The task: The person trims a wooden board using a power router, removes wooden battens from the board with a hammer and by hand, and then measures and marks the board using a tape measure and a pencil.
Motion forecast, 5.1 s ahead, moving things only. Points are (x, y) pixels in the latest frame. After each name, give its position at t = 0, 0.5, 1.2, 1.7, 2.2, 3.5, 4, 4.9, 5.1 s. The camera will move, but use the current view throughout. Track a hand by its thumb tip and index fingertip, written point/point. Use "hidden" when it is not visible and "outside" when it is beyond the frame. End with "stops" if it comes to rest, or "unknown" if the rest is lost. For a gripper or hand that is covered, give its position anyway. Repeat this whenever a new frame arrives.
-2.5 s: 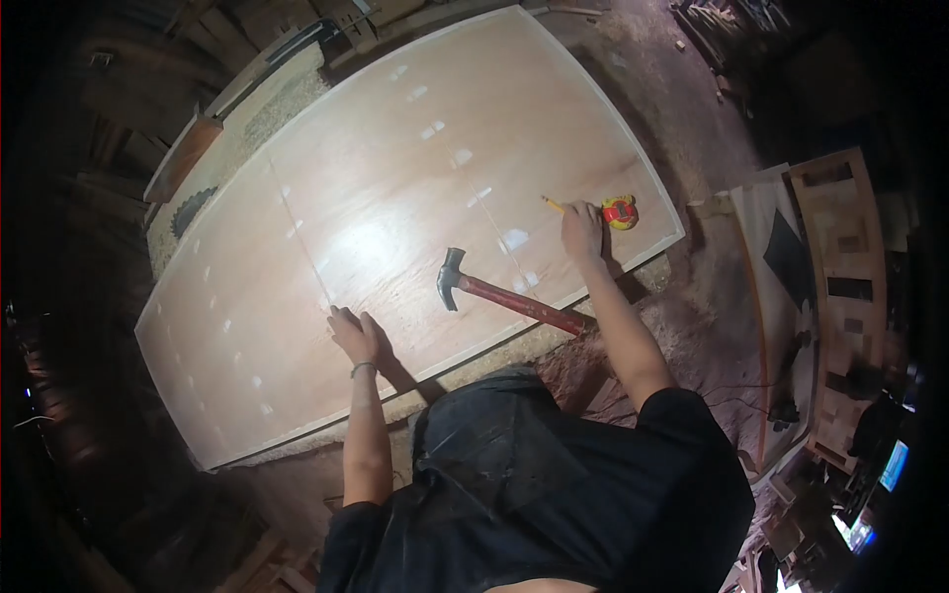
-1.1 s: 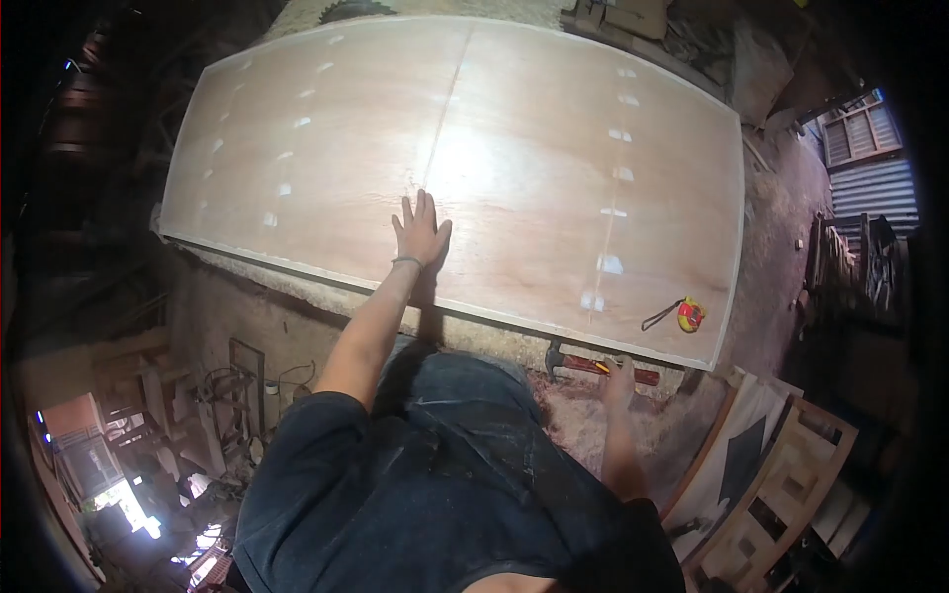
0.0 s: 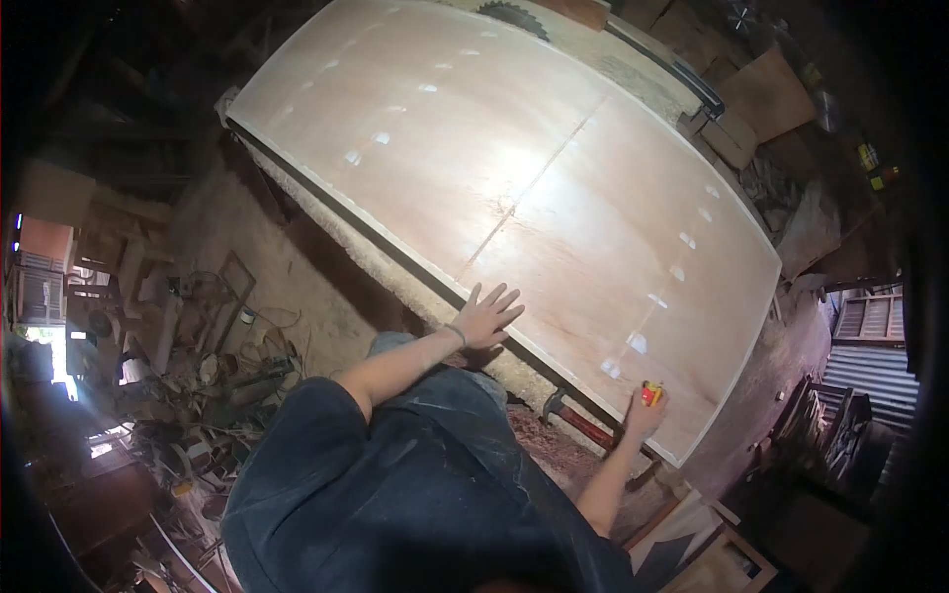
red and yellow tape measure: (651, 393) (510, 408) (383, 309) (369, 259) (361, 234) stops
yellow pencil: hidden hidden hidden (438, 242) (410, 168) (411, 164) (461, 135) (530, 51) (530, 50)
large plywood board: (526, 185) (526, 185) (526, 185) (526, 185) (427, 112) (426, 122) (437, 105) (459, 103) (460, 107)
left hand: (506, 334)/(519, 303) (403, 222)/(393, 194) (394, 301)/(402, 314) (378, 271)/(378, 263) (341, 195)/(344, 210) (343, 182)/(355, 199) (328, 171)/(335, 189) unknown
right hand: (640, 390)/(664, 390) (495, 400)/(528, 394) (375, 314)/(394, 295) (432, 221)/(432, 219) (401, 164)/(413, 156) (403, 163)/(416, 154) (452, 131)/(470, 126) (522, 48)/(535, 45) (523, 47)/(537, 43)

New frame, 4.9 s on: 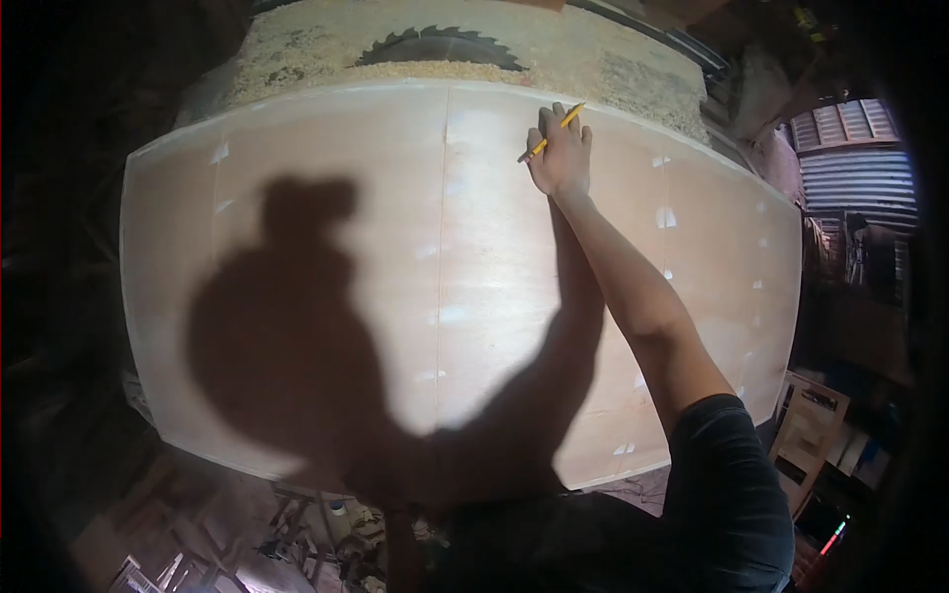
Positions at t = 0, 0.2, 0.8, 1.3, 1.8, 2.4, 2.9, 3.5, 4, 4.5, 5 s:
yellow pencil: (550, 133) (550, 132) (557, 113) (552, 149) (515, 429) (514, 436) (524, 453) (532, 452) (573, 500) (586, 527) (583, 527)
large plywood board: (474, 274) (477, 270) (478, 271) (471, 264) (491, 307) (490, 289) (502, 291) (499, 293) (516, 282) stops
right hand: (537, 135)/(548, 113) (537, 131)/(550, 108) (542, 116)/(554, 93) (539, 151)/(558, 125) (497, 434)/(511, 413) (497, 439)/(512, 419) (507, 458)/(522, 438) (516, 460)/(527, 442) (567, 498)/(573, 483) (591, 528)/(585, 513) (592, 508)/(584, 500)

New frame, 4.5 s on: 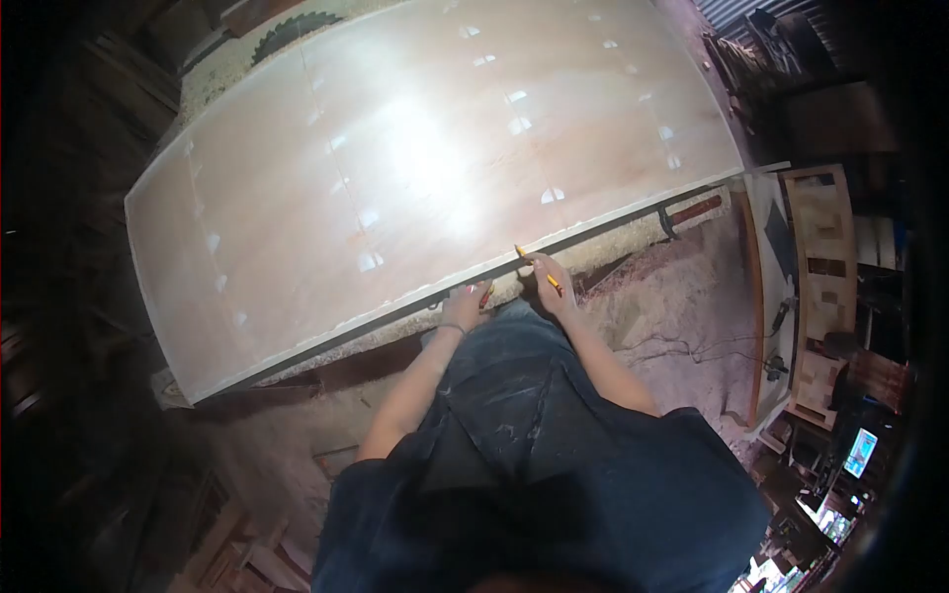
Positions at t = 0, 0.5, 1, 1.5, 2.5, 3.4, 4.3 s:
red and yellow tape measure: (483, 295) (484, 297) (506, 266) (490, 294) (451, 315) (408, 298) (371, 301)
yellow pencil: (540, 268) (533, 266) (526, 263) (500, 277) hidden (646, 205) (612, 224)
left hand: (490, 317)/(490, 282) (490, 300)/(475, 296) (515, 268)/(496, 253) (496, 310)/(487, 286) (458, 325)/(443, 333) (412, 296)/(396, 298) (385, 298)/(366, 305)
right hand: (540, 260)/(530, 256) (555, 270)/(544, 268) (516, 268)/(507, 247) (491, 302)/(495, 288) (676, 211)/(667, 215) (640, 193)/(637, 205) (613, 210)/(594, 212)

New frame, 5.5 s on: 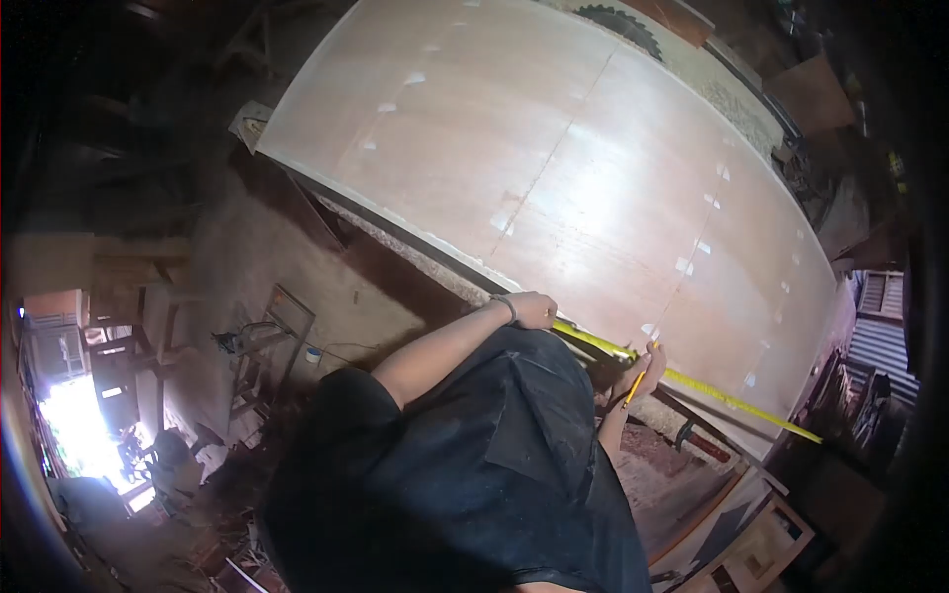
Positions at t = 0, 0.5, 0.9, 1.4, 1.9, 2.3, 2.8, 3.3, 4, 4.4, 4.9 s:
red and yellow tape measure: (544, 317) (479, 316) (413, 273) (406, 232) (433, 228) (553, 282) (631, 356) (653, 378) stops
yellow pencil: (639, 378) (617, 356) (615, 348) (609, 344) (614, 351) (634, 362) (663, 401) (623, 354) (577, 327) stops
left hand: (550, 324)/(548, 320) (500, 300)/(499, 302) (404, 251)/(409, 252) (395, 215)/(401, 215) (422, 214)/(430, 218) (542, 264)/(563, 275) (626, 336)/(643, 354) (646, 357)/(666, 371) (647, 355)/(661, 380) stops
right hand: (648, 355)/(652, 344) (621, 329)/(619, 318) (610, 322)/(604, 316) (602, 319)/(594, 315) (609, 322)/(599, 318) (636, 338)/(623, 329) (669, 376)/(664, 362) (607, 326)/(603, 323) (564, 308)/(565, 308) (561, 309)/(561, 308) (559, 313)/(560, 314)

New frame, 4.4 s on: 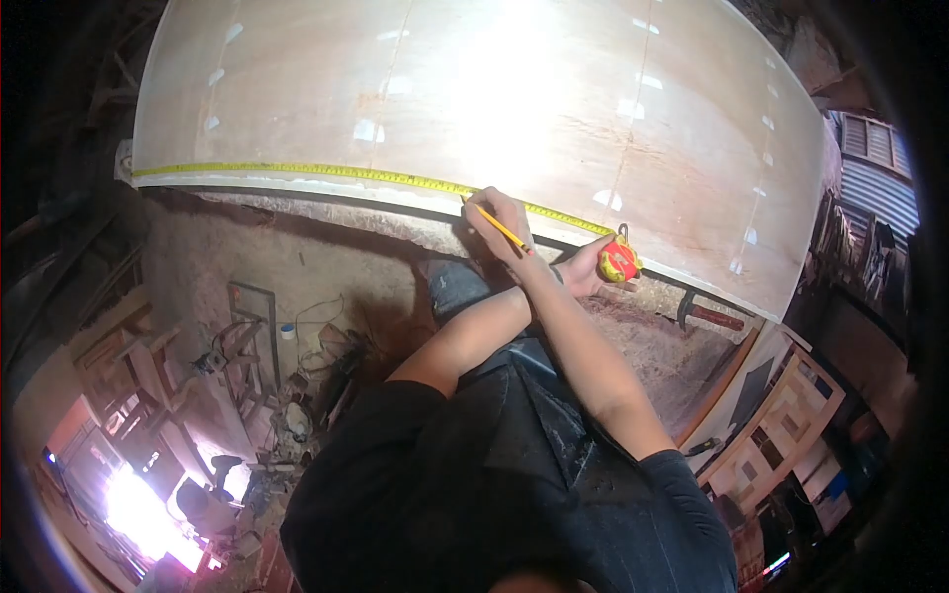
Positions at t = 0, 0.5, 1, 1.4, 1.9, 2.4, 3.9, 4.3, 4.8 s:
red and yellow tape measure: (618, 262) (618, 263) (530, 266) (327, 228) (277, 209) (262, 222) (481, 123) stops
yellow pencil: (497, 225) (498, 225) (630, 310) (662, 308) (528, 346) (476, 395) (398, 352) (434, 264) (449, 229)
left hand: (612, 232)/(638, 260) (611, 231)/(636, 260) (516, 241)/(545, 251) (307, 213)/(326, 203) (263, 193)/(279, 187) (255, 196)/(260, 197) (478, 118)/(475, 112) stops
right hand: (470, 210)/(472, 207) (469, 214)/(472, 214) (595, 280)/(596, 282) (655, 269)/(650, 267) (523, 304)/(521, 300) (479, 364)/(479, 359) (420, 319)/(423, 313) (448, 229)/(449, 234) (456, 196)/(460, 201)

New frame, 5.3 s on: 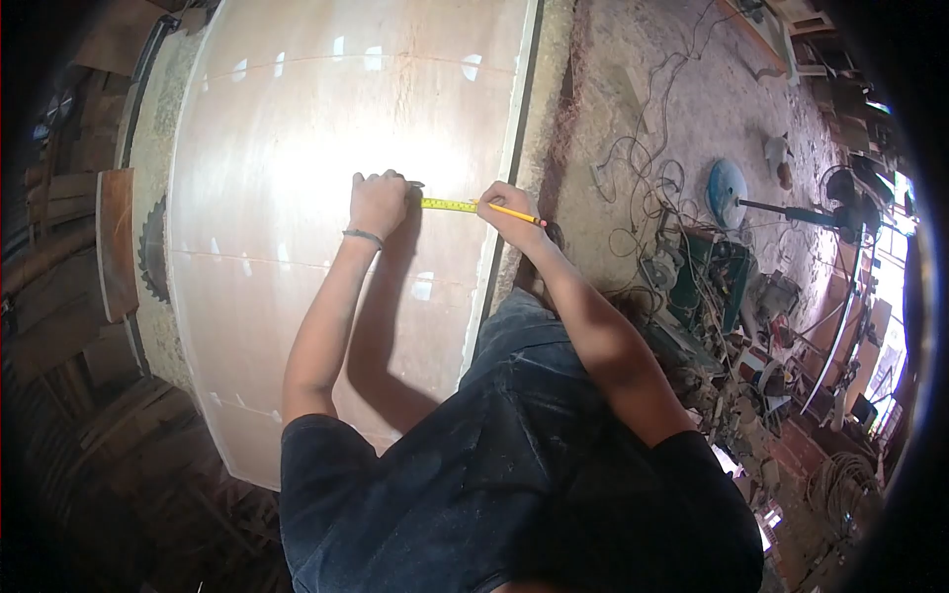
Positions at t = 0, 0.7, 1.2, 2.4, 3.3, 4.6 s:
yellow pencil: (512, 212) (512, 212) (514, 206) (618, 273) (647, 310) hidden
left hand: (399, 198)/(399, 196) (401, 197)/(399, 195) (401, 197)/(400, 196) (425, 290)/(388, 256) (552, 256)/(539, 252) unknown
right hand: (481, 205)/(485, 205) (481, 208)/(486, 207) (483, 201)/(488, 200) (601, 262)/(603, 259) (648, 302)/(641, 304) (533, 346)/(523, 346)

